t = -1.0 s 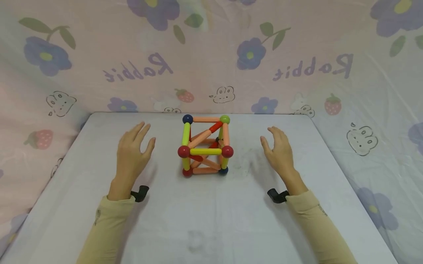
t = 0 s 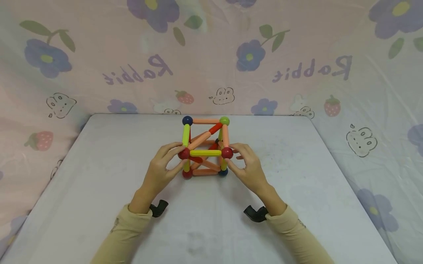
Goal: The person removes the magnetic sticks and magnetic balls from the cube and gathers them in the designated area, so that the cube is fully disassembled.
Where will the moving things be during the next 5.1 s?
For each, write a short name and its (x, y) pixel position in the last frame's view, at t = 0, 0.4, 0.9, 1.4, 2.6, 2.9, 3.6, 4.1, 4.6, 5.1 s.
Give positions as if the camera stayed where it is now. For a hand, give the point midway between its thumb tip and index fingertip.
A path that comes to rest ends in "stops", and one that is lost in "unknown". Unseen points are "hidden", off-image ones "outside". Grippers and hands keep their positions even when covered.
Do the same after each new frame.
red magnetic ball: (227, 153) (227, 153) (228, 153) (230, 153) (246, 145) (242, 141) (239, 140) stops
right hand: (229, 154) (223, 153) (225, 152) (228, 151) (242, 144) (242, 142) (239, 139) (240, 139) (245, 137) (228, 143)

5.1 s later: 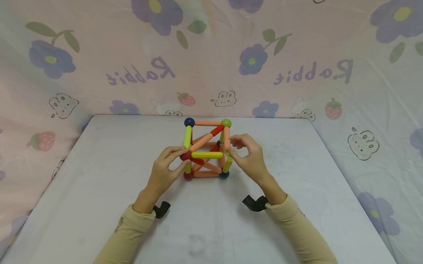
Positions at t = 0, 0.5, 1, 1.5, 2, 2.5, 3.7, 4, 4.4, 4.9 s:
long yellow magnetic stick: (207, 155) (207, 155) (200, 156) (207, 157) (217, 158) (239, 154) (237, 162) (237, 162) stops
right hand: (230, 144) (201, 156) (195, 158) (197, 157) (211, 158) (234, 150) (238, 154) (238, 154) (239, 155) (231, 167)

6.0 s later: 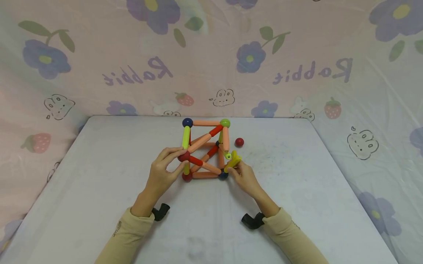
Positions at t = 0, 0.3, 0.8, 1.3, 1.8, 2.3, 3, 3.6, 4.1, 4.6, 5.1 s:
long yellow magnetic stick: (232, 164) (234, 163) (243, 156) (241, 160) (240, 161) (238, 164) stops
long peach magnetic stick: (225, 139) (225, 139) (225, 139) (225, 139) (225, 139) (225, 139) (225, 140) (229, 139) (233, 144) (240, 156) (246, 161)
right hand: (230, 167) (231, 165) (241, 161) (243, 161) (242, 162) (243, 160) (229, 132) (229, 130) (233, 137) (241, 149) (248, 154)

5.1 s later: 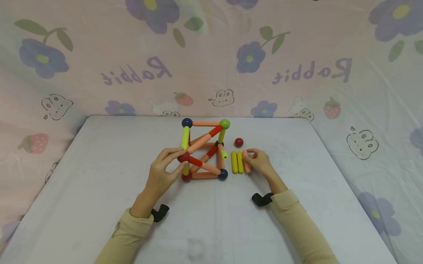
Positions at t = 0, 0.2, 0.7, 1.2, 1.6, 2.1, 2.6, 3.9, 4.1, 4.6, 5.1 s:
short lime-green magnetic stick: (224, 155) (224, 155) (224, 155) (224, 155) (224, 156) (227, 159) (234, 173) (238, 200) stops
right hand: (247, 154) (247, 155) (247, 153) (233, 151) (225, 150) (229, 156) (235, 170) (239, 194) (238, 180) (228, 147) (221, 145)

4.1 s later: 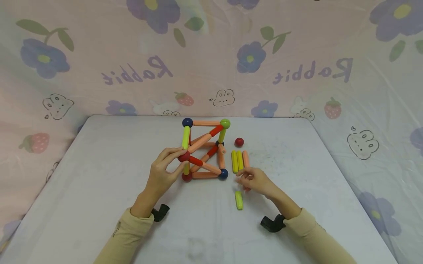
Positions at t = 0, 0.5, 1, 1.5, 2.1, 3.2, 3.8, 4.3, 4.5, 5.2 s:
long peach magnetic stick: (222, 150) (222, 150) (222, 150) (228, 150) (238, 151) (251, 162) stops
right hand: (238, 180) (228, 146) (222, 145) (224, 145) (238, 143) (251, 154) (249, 154) (221, 161) (205, 162) (185, 158)

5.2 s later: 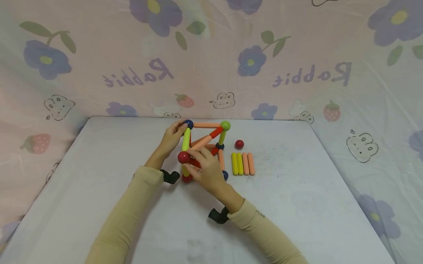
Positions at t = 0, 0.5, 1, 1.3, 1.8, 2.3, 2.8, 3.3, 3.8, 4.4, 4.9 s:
magnetic stick-and-ball cube frame: (204, 147) (199, 146) (191, 149) (189, 152) (190, 157) stops
red magnetic ball: (184, 157) (184, 161) (188, 165) (195, 168) (210, 166) (215, 163) (218, 164) stops
left hand: (188, 122) (179, 125) (168, 134) (164, 142) (168, 157) (173, 160) stops
right hand: (186, 159) (184, 162) (189, 166) (196, 169) (209, 167) (210, 162) (214, 163) (215, 160) stops

